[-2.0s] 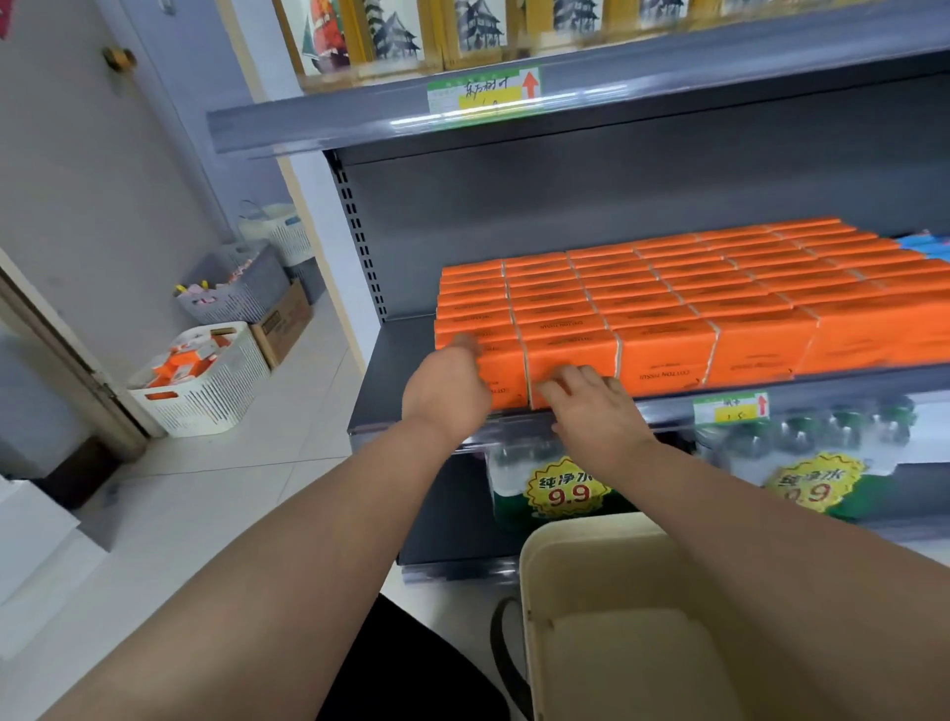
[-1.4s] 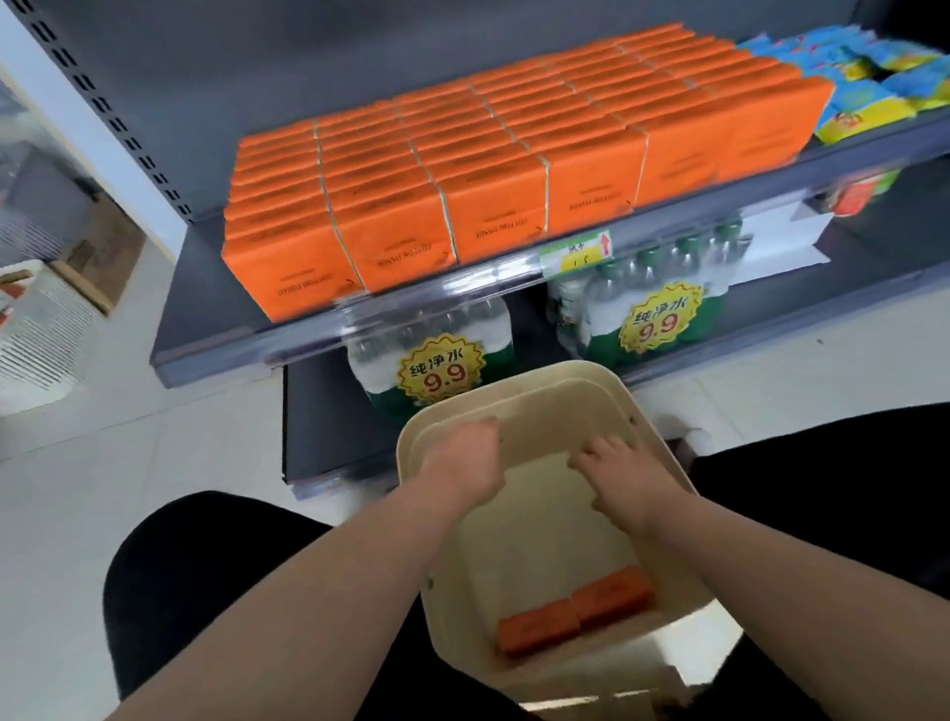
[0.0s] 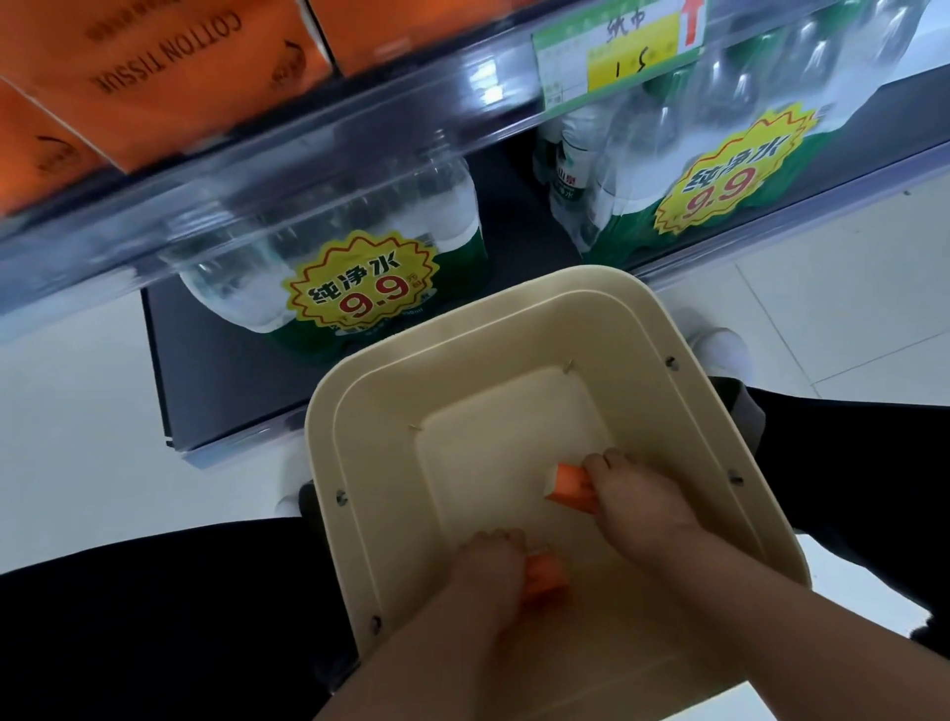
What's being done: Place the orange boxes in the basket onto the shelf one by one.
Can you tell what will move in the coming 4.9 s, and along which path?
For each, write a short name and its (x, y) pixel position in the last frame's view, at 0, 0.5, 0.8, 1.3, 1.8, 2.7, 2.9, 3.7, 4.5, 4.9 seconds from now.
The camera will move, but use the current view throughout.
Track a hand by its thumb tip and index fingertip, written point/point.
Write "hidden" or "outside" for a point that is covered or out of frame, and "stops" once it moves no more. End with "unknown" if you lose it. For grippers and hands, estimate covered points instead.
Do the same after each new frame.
orange tissue pack: (540, 575) (488, 483) (432, 457) hidden outside outside outside hidden hidden hidden
orange tissue pack: (573, 488) (555, 461) (516, 455) hidden hidden outside outside outside outside outside
left hand: (518, 590)/(509, 542) (482, 513)/(460, 476) (417, 480)/(392, 442) unknown
right hand: (595, 493)/(584, 464) (587, 459)/(561, 428) (567, 455)/(532, 407) unknown

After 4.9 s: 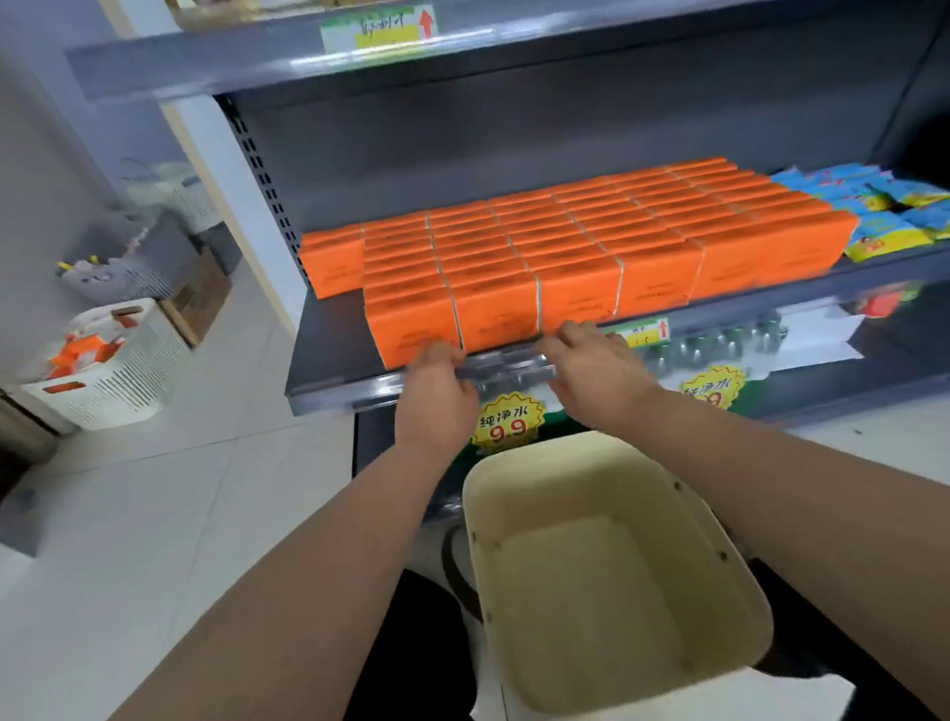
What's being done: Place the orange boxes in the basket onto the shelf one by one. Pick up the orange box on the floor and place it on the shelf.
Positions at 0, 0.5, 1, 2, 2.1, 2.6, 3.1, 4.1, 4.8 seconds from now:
beige plastic basket: (606, 572) (596, 581) (621, 580) (903, 500) (903, 500) (903, 500) (903, 500) hidden hidden
left hand: (459, 378)/(457, 352) (511, 548)/(482, 515) (546, 529)/(532, 538) (690, 460)/(680, 456) (661, 452)/(649, 454) (520, 460)/(514, 452) (368, 514)/(380, 512) outside outside
right hand: (563, 378)/(535, 343) (716, 541)/(698, 488) (725, 528)/(730, 500) (783, 462)/(783, 435) (740, 450)/(741, 422) (584, 497)/(584, 452) (445, 517)/(444, 477) (368, 701)/(365, 672) outside

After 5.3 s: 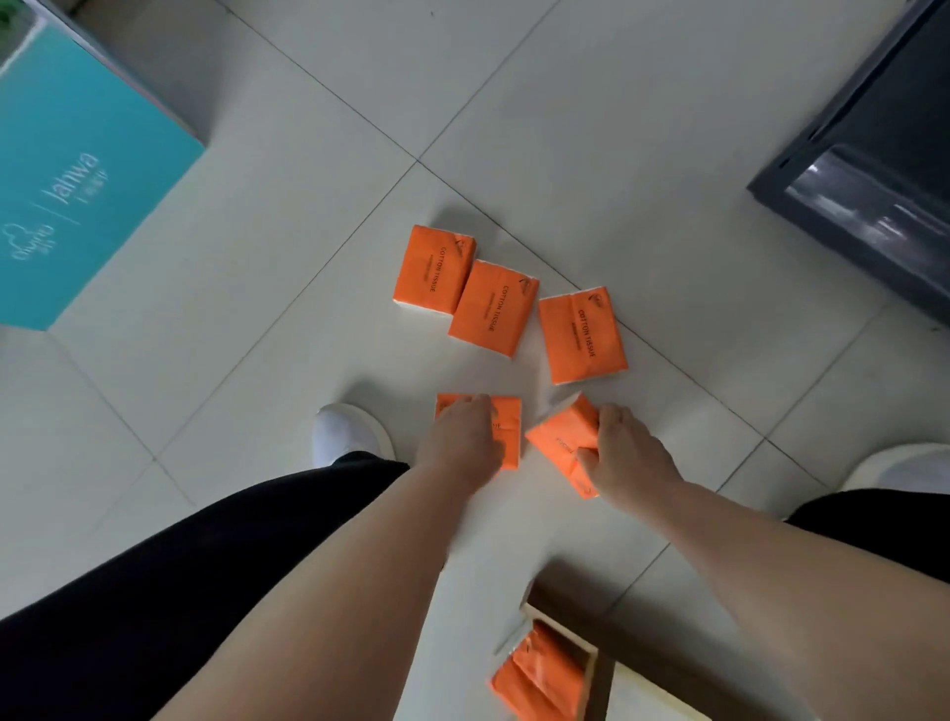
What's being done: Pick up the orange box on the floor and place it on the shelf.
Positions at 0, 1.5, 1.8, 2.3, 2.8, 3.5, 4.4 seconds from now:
orange tissue pack: (570, 442) (583, 469) (600, 459) (660, 430) outside hidden hidden
orange tissue pack: (490, 428) (482, 410) stops
orange tissue pack: (539, 676) (505, 509) (550, 531) (597, 468) outside hidden hidden
left hand: (491, 438)/(490, 416) (475, 473)/(469, 443) (514, 494)/(451, 477) (566, 460)/(527, 445) (849, 291)/(744, 244) unknown
right hand: (581, 444)/(599, 419) (596, 472)/(606, 445) (612, 464)/(623, 434) (680, 437)/(694, 413) outside unknown

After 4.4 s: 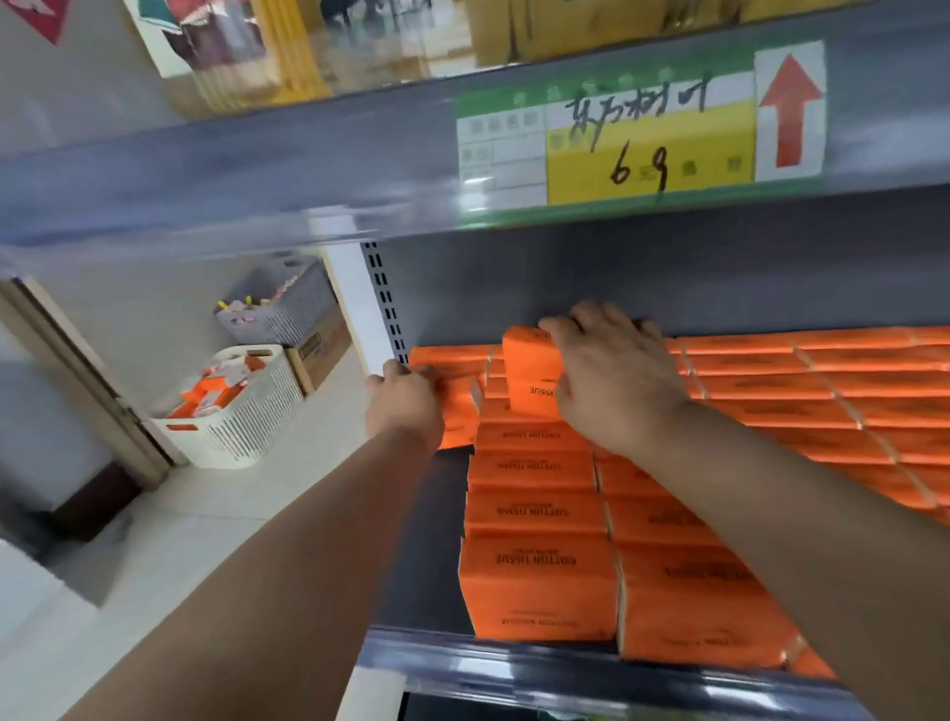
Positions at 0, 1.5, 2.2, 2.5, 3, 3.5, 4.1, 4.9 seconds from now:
orange tissue pack: (534, 372) (416, 438) (435, 435) stops
left hand: (406, 405)/(425, 374) (308, 485)/(312, 428) outside outside outside outside outside outside
right hand: (564, 367)/(543, 312) (426, 444)/(394, 391) outside outside outside outside outside outside

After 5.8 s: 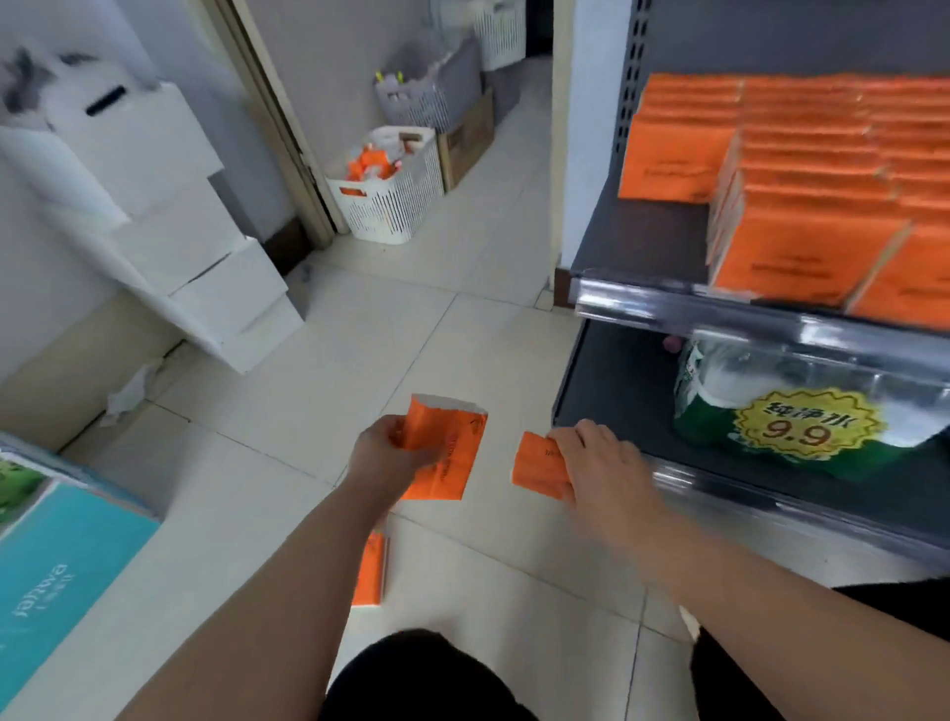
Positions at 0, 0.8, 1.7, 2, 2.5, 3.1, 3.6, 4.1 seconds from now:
orange tissue pack: (543, 465) (881, 54) (802, 64) (633, 150) (644, 183) (666, 188) stops
orange tissue pack: (442, 449) (677, 165) (676, 163) hidden hidden hidden hidden hidden
left hand: (453, 456)/(430, 428) (636, 144)/(649, 118) (598, 171)/(608, 123) (544, 202)/(553, 157) (619, 205)/(621, 166) (426, 327)/(433, 287) (357, 553)/(349, 529) (344, 575)/(341, 554)
right hand: (574, 499)/(556, 452) (944, 73)/outside (848, 56)/outside (664, 141)/(655, 90) (687, 182)/(668, 116) (537, 311)/(512, 255) (459, 526)/(431, 495) outside/(426, 657)

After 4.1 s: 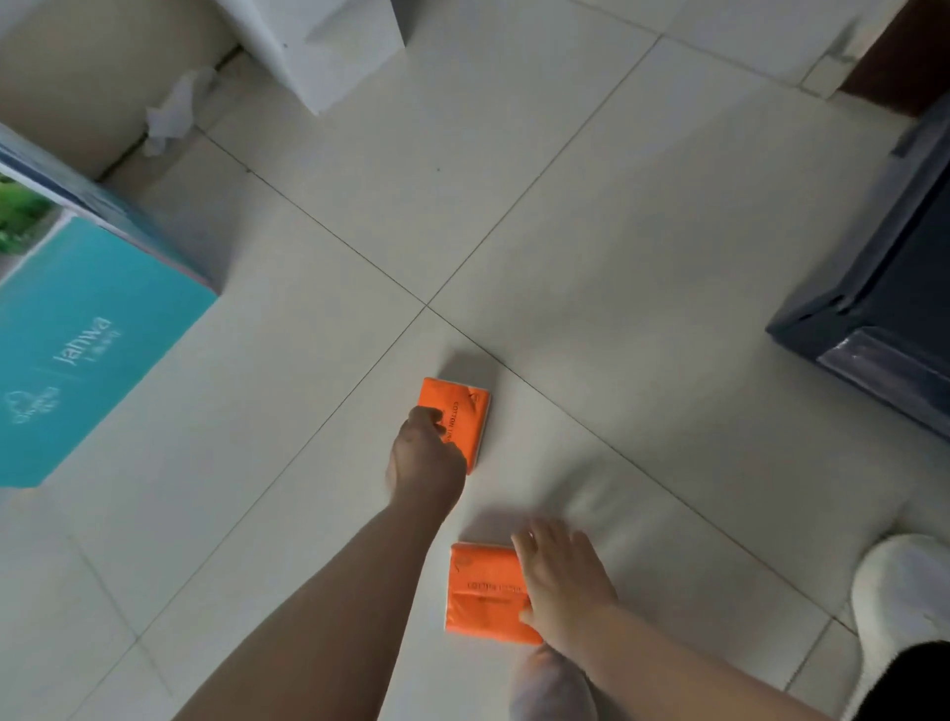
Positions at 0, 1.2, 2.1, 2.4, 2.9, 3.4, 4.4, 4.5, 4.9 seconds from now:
orange tissue pack: (493, 592) (590, 519) outside hidden hidden hidden hidden hidden hidden
orange tissue pack: (453, 421) (479, 439) (821, 358) hidden hidden hidden hidden hidden hidden
left hand: (436, 444)/(433, 411) (488, 451)/(434, 425) (791, 353)/(740, 310) unknown
right hand: (532, 654)/(523, 563) (598, 541)/(611, 496) outside unknown

